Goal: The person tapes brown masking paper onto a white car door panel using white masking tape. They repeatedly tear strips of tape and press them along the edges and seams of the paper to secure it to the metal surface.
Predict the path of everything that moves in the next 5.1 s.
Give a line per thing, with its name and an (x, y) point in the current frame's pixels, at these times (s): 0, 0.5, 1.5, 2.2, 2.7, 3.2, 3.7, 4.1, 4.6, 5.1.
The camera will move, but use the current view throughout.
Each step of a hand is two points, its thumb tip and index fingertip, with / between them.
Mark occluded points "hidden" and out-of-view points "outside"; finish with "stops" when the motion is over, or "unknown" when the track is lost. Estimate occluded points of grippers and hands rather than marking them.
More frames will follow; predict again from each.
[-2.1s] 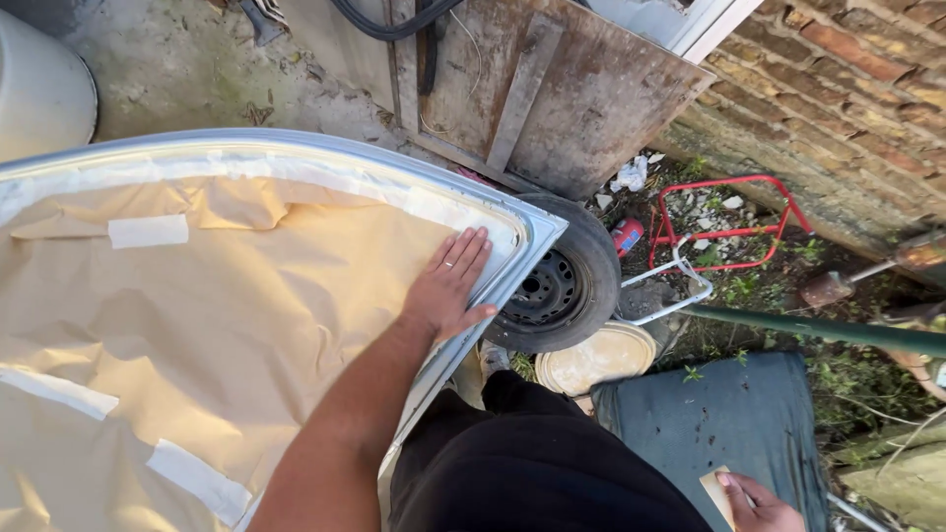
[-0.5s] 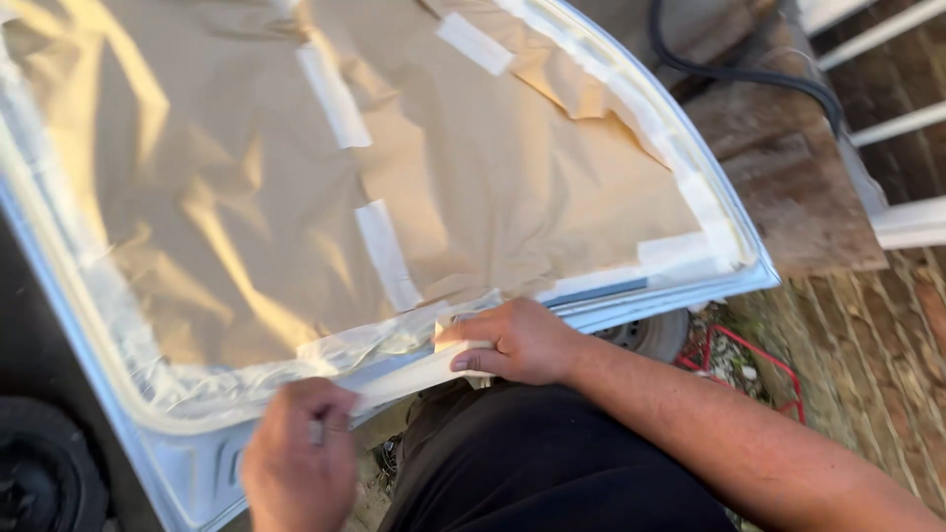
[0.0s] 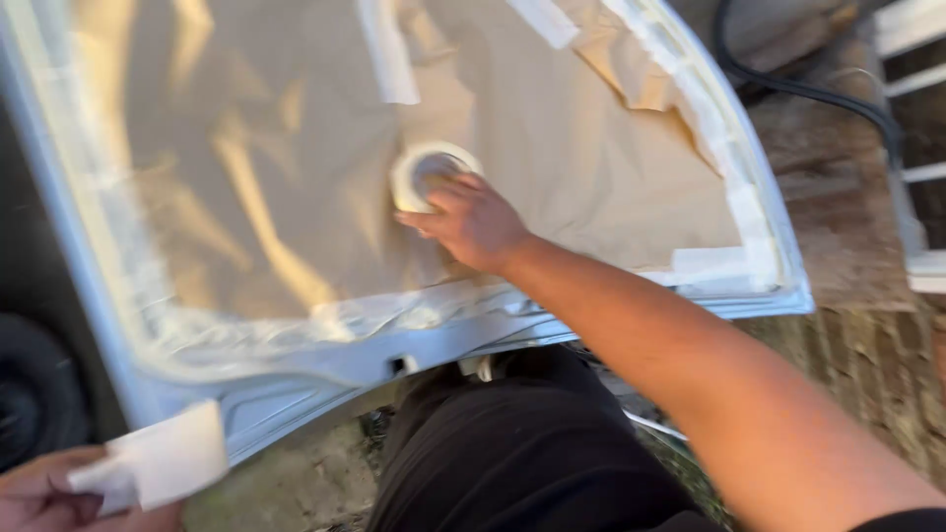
roll of masking tape: (436, 177) (387, 217) stops
strip of white masking tape: (163, 458) (604, 302) (636, 297) (630, 301) (626, 302) stops
left hand: (175, 458)/(91, 467) (595, 291)/(552, 282) (598, 311)/(592, 306) (595, 315)/(588, 313) (589, 323)/(585, 304) (599, 322)/(585, 293) (591, 325)/(584, 303) (595, 319)/(595, 300) (586, 309)/(592, 298) (606, 336)/(609, 318)
right hand: (426, 233)/(402, 212) (634, 302)/(621, 267) (673, 309)/(686, 292) (671, 309)/(684, 292) (669, 311)/(680, 292) (669, 313)/(681, 295) (670, 312)/(681, 295) (670, 316)/(678, 297) (669, 325)/(687, 306) (645, 351)/(645, 322)

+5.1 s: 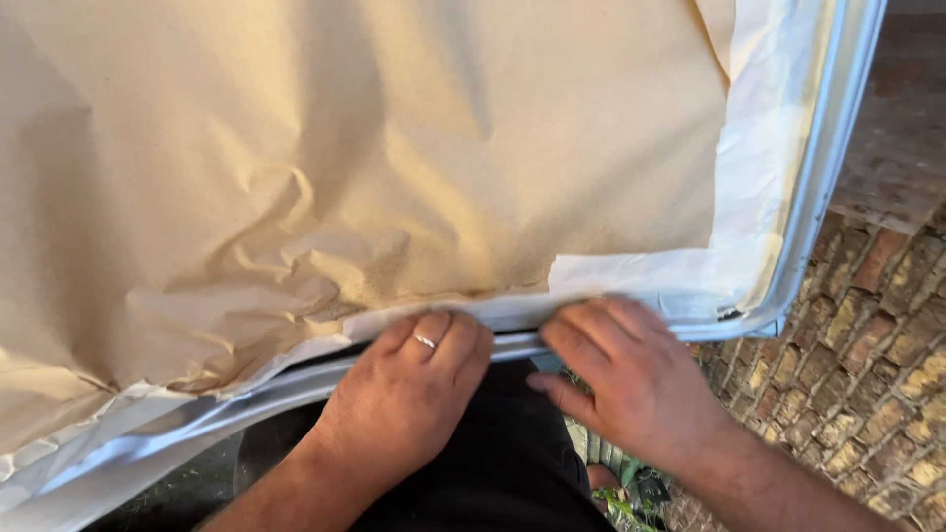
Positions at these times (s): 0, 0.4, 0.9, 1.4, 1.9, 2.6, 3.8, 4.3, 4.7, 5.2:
strip of white masking tape: (511, 312) (497, 309) (516, 341) (532, 211) (532, 211) (532, 211) (532, 211) (532, 211) hidden hidden
strip of white masking tape: hidden hidden hidden hidden hidden hidden (389, 392) (524, 389) (525, 285) (514, 271)
left hand: (463, 367)/(475, 330) (460, 384)/(483, 309) (459, 413)/(495, 334) outside outside unknown
right hand: (533, 382)/(545, 328) (521, 421)/(508, 319) (539, 441)/(536, 339) (418, 463)/(424, 384) unknown

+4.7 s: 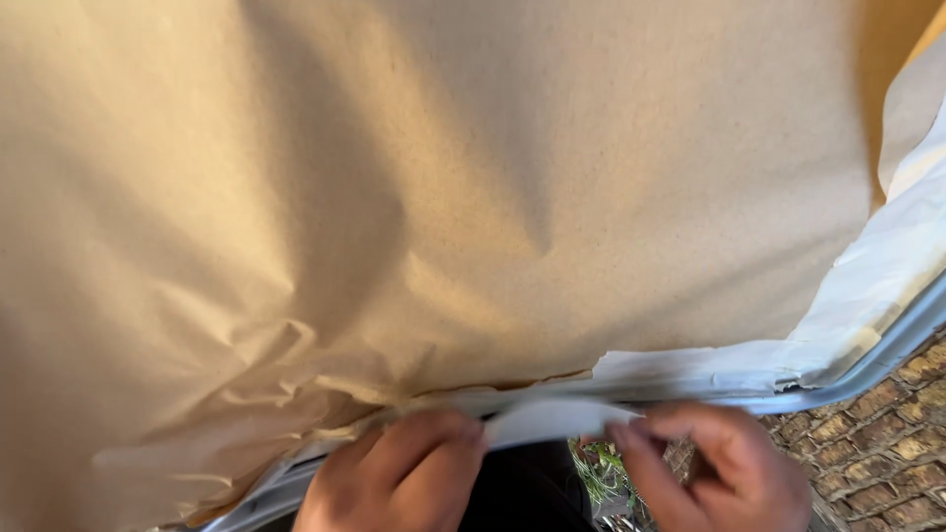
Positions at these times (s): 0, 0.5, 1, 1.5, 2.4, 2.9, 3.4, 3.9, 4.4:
strip of white masking tape: (550, 421) (539, 400) (549, 394) (540, 397) (556, 414) (541, 427) (553, 417) stops
left hand: (465, 446)/(472, 442) (462, 426)/(477, 432) (485, 433)/(488, 405) (518, 461)/(521, 405) (478, 447)/(506, 391) (504, 458)/(506, 447) (491, 451)/(512, 444) (488, 430)/(511, 406) (475, 422)/(494, 414)
right hand: (628, 431)/(648, 430) (605, 401)/(652, 421) (598, 397)/(645, 412) (556, 481)/(558, 412) (621, 403)/(617, 392) (559, 449)/(561, 448) (594, 424)/(600, 429) (599, 410)/(629, 395) (604, 404)/(637, 394)

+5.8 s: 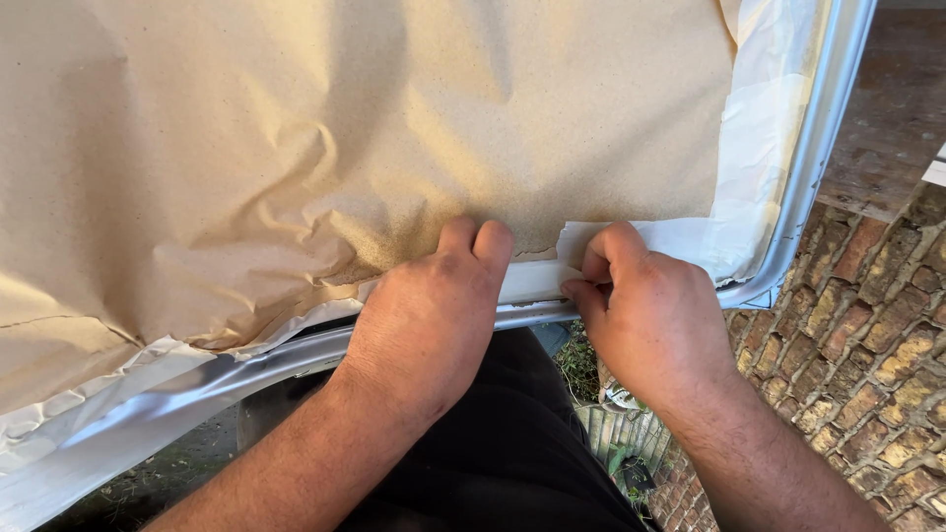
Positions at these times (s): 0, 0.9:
left hand: (465, 291)/(473, 262) (444, 289)/(461, 274)
right hand: (579, 290)/(605, 281) (604, 307)/(628, 307)

